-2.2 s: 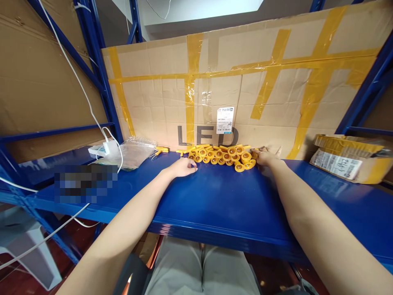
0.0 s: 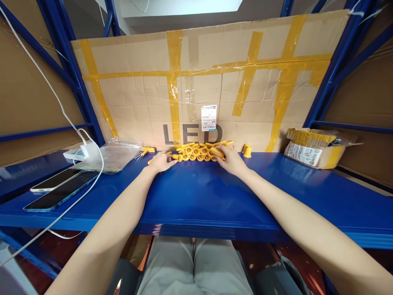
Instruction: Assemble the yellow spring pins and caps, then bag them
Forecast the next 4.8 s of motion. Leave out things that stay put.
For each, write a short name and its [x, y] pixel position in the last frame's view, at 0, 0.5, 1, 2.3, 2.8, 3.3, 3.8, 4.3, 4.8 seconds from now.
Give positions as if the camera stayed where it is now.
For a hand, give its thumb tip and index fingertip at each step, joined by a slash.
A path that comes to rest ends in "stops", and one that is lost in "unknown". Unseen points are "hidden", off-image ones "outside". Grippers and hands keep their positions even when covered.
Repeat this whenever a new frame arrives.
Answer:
yellow plastic cap: [217, 152] [218, 153] [218, 154] [210, 166] [210, 165] [206, 166] stops
yellow T-handled spring pin: [161, 158] [158, 158] [163, 163] [186, 165] [186, 166] [190, 167] stops
left hand: [177, 161]/[170, 162] [177, 153]/[177, 151] [163, 163]/[164, 160] [180, 169]/[181, 165] [180, 170]/[182, 166] [187, 171]/[187, 166] [191, 173]/[190, 170] stops
right hand: [216, 157]/[213, 150] [217, 157]/[214, 150] [217, 157]/[213, 150] [211, 169]/[208, 165] [212, 168]/[209, 164] [207, 170]/[204, 164] [207, 169]/[203, 164] [207, 171]/[203, 166] [208, 172]/[206, 165]

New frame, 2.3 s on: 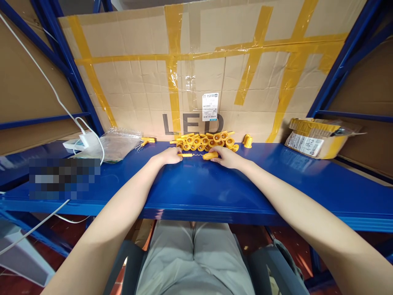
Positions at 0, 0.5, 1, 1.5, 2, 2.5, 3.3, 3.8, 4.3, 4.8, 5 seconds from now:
left hand: [180, 159]/[181, 155] [181, 159]/[182, 156] [188, 161]/[187, 156] [192, 163]/[190, 160] stops
right hand: [212, 159]/[208, 155] [212, 158]/[209, 154] [207, 159]/[204, 154] [207, 159]/[204, 154] [208, 160]/[203, 156] [208, 162]/[207, 154] [204, 158]/[207, 156] [204, 155]/[211, 160] [205, 161]/[208, 154] [205, 157]/[208, 160] [205, 162]/[207, 153]

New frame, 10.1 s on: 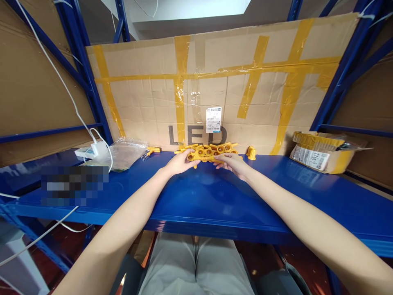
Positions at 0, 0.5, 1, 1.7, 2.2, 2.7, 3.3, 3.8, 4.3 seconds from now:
yellow plastic cap: [216, 160] [216, 136] hidden hidden hidden hidden hidden hidden hidden
yellow T-handled spring pin: [199, 157] [203, 133] hidden hidden hidden hidden hidden hidden hidden
yellow plastic cap: [252, 153] [252, 153] [252, 153] [252, 153] [251, 153] [252, 151] [251, 152] [251, 152] [226, 143]
yellow T-handled spring pin: hidden hidden hidden [153, 150] [154, 152] [160, 160] [170, 164] [187, 167] [189, 168]
left hand: [199, 162]/[195, 154] [193, 167]/[190, 170] [167, 166]/[166, 160] [159, 160]/[151, 157] [159, 160]/[157, 159] [175, 158]/[176, 160] [166, 166]/[171, 161] [183, 170]/[183, 170] [186, 171]/[184, 170]
right hand: [213, 157]/[214, 159] [211, 138]/[213, 133] [188, 150]/[184, 148] [191, 147]/[189, 140] [255, 149]/[254, 141] [245, 157]/[246, 153] [245, 157]/[248, 155] [247, 157]/[249, 156] [226, 150]/[225, 144]

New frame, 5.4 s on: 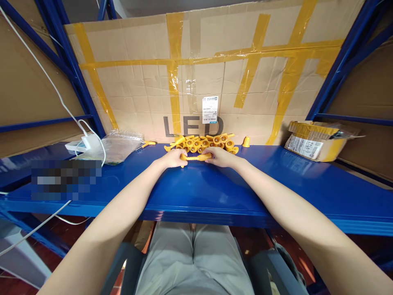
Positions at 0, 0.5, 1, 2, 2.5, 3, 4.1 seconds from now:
left hand: [186, 164]/[187, 160] [187, 163]/[187, 160] [187, 162]/[188, 159] [188, 162]/[188, 159] [188, 160]/[189, 157] [189, 161]/[186, 156] [194, 160]/[187, 156]
right hand: [206, 161]/[202, 157] [204, 162]/[202, 155] [201, 158]/[206, 161] [201, 160]/[208, 163] [201, 156]/[203, 162] [200, 160]/[202, 156] [199, 157]/[205, 162]

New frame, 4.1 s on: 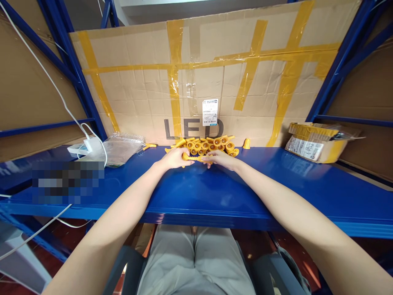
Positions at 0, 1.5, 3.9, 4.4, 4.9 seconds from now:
left hand: [194, 162]/[188, 158] [197, 157]/[193, 144] [171, 153]/[169, 150] [150, 155]/[141, 153] [150, 155]/[145, 153]
right hand: [200, 159]/[206, 164] [204, 150]/[203, 151] [239, 145]/[242, 142] [240, 146]/[242, 143] [240, 147]/[241, 146]

